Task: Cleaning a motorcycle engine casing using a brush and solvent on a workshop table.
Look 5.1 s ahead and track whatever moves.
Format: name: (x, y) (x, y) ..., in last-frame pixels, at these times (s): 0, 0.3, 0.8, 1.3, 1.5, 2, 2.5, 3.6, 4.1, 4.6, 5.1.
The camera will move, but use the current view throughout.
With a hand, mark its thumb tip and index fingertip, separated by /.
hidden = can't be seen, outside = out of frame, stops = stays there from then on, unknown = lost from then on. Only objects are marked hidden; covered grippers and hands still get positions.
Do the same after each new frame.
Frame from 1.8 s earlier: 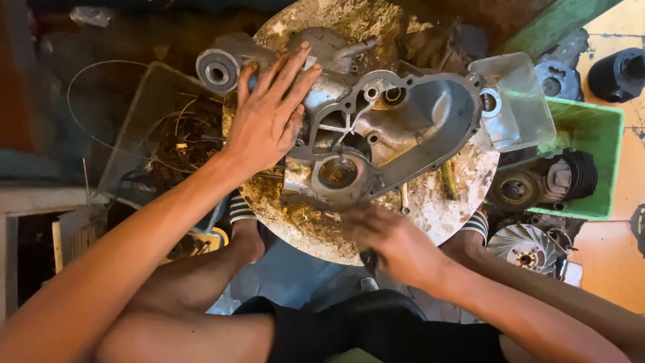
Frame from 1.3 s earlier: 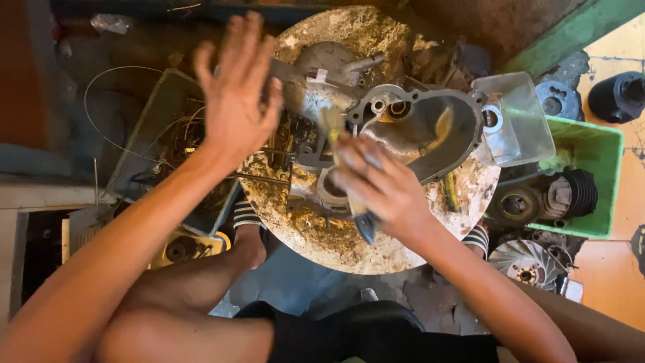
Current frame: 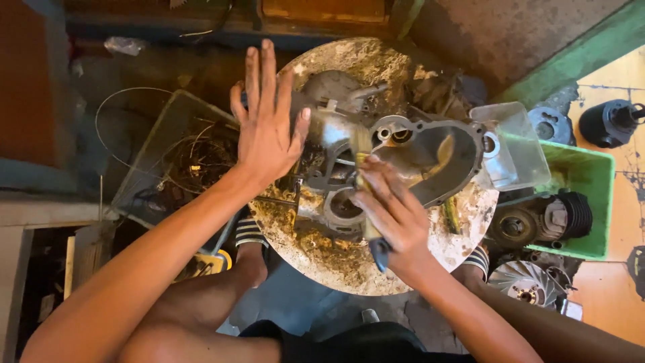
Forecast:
paintbrush with yellowish handle and dark tip: (370, 200) (371, 208) (362, 210) (361, 194) (365, 188) (356, 181) (504, 137) (509, 131) (580, 109) (407, 180) (423, 177)
left hand: (309, 105)/(292, 58) (316, 108)/(311, 70) (317, 111)/(308, 76) (318, 111)/(308, 76) (320, 113)/(313, 76) (321, 120)/(320, 86) (341, 112)/(341, 84) (347, 115)/(347, 102) (351, 117)/(349, 104) (349, 116)/(344, 115) (347, 118)/(340, 119)
right hand: (352, 205)/(351, 194) (353, 218)/(356, 209) (367, 206)/(342, 208) (364, 195)/(345, 189) (371, 197)/(344, 190) (366, 181)/(343, 189) (470, 150)/(465, 135) (498, 138)/(494, 130) (551, 104)/(547, 101) (414, 189)/(387, 175) (419, 191)/(398, 182)

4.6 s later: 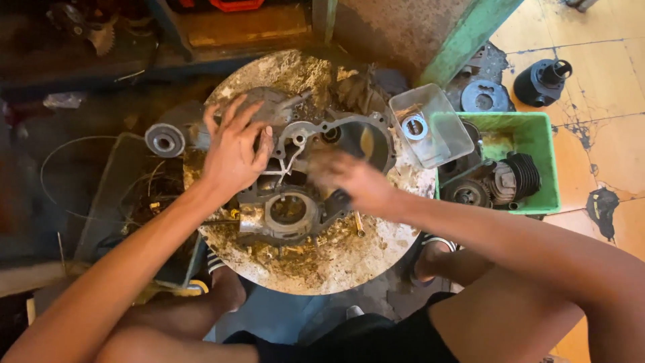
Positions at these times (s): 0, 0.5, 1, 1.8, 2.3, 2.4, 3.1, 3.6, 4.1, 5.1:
paintbrush with yellowish handle and dark tip: (333, 179) (346, 174) (350, 167) (334, 162) (334, 164) (325, 168) (347, 176) (362, 174) (332, 186) (320, 201)
right hand: (342, 187)/(311, 179) (346, 187)/(324, 184) (348, 178)/(331, 175) (334, 165)/(329, 161) (344, 174)/(343, 171) (337, 176)/(335, 172) (353, 177)/(342, 168) (364, 179)/(348, 167) (346, 194)/(326, 187) (333, 209)/(315, 205)

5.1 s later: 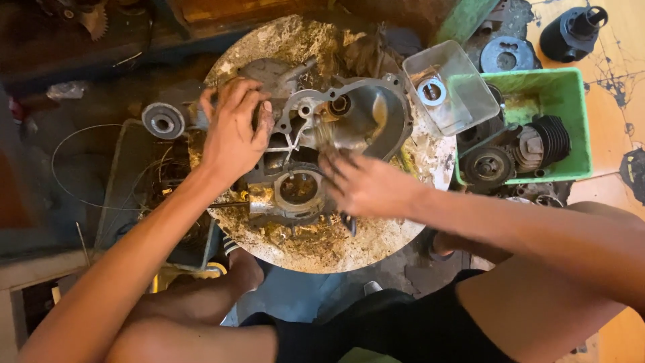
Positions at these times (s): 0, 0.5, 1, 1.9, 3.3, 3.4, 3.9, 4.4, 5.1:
paintbrush with yellowish handle and dark tip: (336, 175) (366, 139) (354, 141) (356, 146) (380, 99) (378, 101) (360, 142) (357, 131) (360, 139)
left hand: (265, 107)/(266, 102) (265, 109)/(267, 102) (229, 100)/(259, 64) (257, 77)/(265, 71) (275, 88)/(279, 76) (292, 104)/(293, 82) (310, 137)/(323, 103) (306, 137)/(323, 102) (305, 130)/(307, 81)
right hand: (349, 183)/(330, 179) (373, 141)/(353, 135) (375, 149)/(348, 141) (383, 147)/(361, 152) (372, 87)/(353, 103) (367, 96)/(358, 106) (362, 150)/(341, 141) (348, 140)/(331, 127) (354, 145)/(331, 133)

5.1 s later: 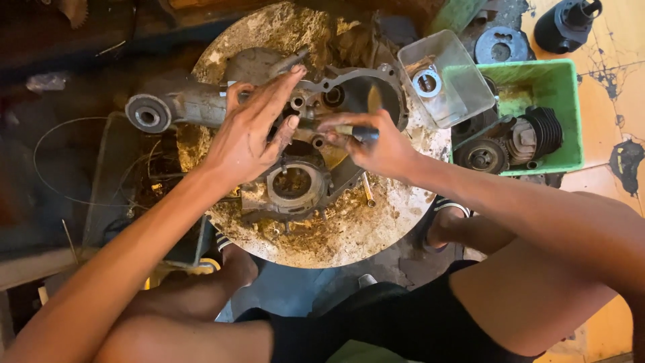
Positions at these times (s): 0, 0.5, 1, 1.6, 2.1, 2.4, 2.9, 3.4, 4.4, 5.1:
paintbrush with yellowish handle and dark tip: (352, 132) (343, 120) (345, 113) (353, 108) (345, 125) (338, 130) (349, 143) (371, 142) (362, 179) (523, 25)
left hand: (295, 123)/(296, 71) (287, 132)/(298, 79) (297, 127)/(300, 81) (296, 130)/(297, 81) (297, 129)/(297, 78) (295, 130)/(297, 80) (294, 131)/(295, 79) (292, 128)/(295, 78) (294, 116)/(301, 76) (281, 123)/(297, 81)
right hand: (346, 139)/(321, 126) (338, 128)/(319, 114) (341, 126)/(327, 110) (356, 126)/(336, 108) (376, 133)/(339, 132) (362, 137)/(339, 129) (358, 135)/(347, 132) (381, 139)/(368, 136) (377, 183)/(346, 179) (495, 26)/(488, 22)

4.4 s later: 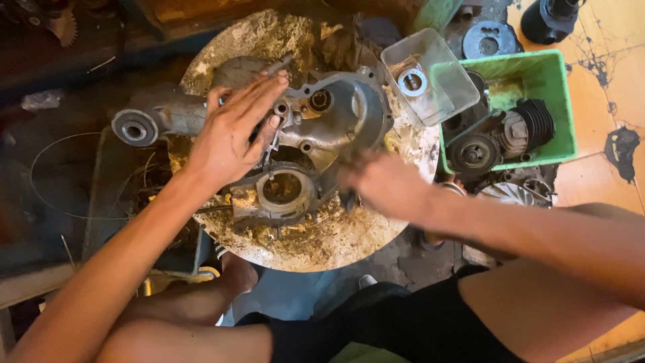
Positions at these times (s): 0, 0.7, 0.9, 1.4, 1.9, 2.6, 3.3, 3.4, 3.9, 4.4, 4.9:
paintbrush with yellowish handle and dark tip: (351, 179) (495, 20) (467, 47) (432, 68) (427, 65) (383, 144) (357, 141) (364, 141) (352, 172) (347, 174) (339, 157)
left hand: (277, 121)/(282, 82) (263, 129)/(279, 86) (270, 135)/(283, 90) (271, 133)/(281, 93) (273, 128)/(282, 90) (269, 120)/(279, 86) (268, 126)/(280, 90) (270, 125)/(281, 87) (271, 122)/(280, 86) (270, 121)/(280, 86) (267, 119)/(278, 86)
right hand: (366, 183)/(334, 180) (468, 23)/(462, 19) (453, 51)/(450, 46) (443, 72)/(422, 65) (414, 76)/(402, 71) (412, 151)/(371, 162) (365, 152)/(342, 147) (376, 156)/(361, 149) (376, 175)/(363, 171) (372, 178)/(350, 175) (360, 167)/(340, 162)

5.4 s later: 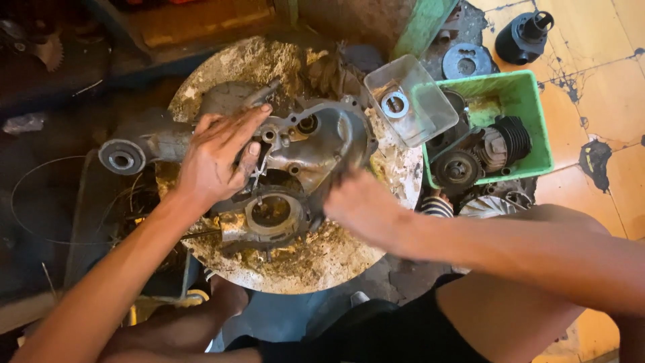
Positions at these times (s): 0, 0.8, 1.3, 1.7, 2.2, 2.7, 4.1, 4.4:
paintbrush with yellowish handle and dark tip: (331, 192) (327, 171) (323, 189) (325, 175) (322, 180) (328, 168) (327, 161) (332, 165)
right hand: (352, 197)/(343, 198) (330, 185)/(321, 185) (321, 195)/(310, 200) (325, 191)/(318, 192) (328, 196)/(314, 194) (331, 181)/(319, 184) (324, 170)/(316, 173) (333, 172)/(320, 174)

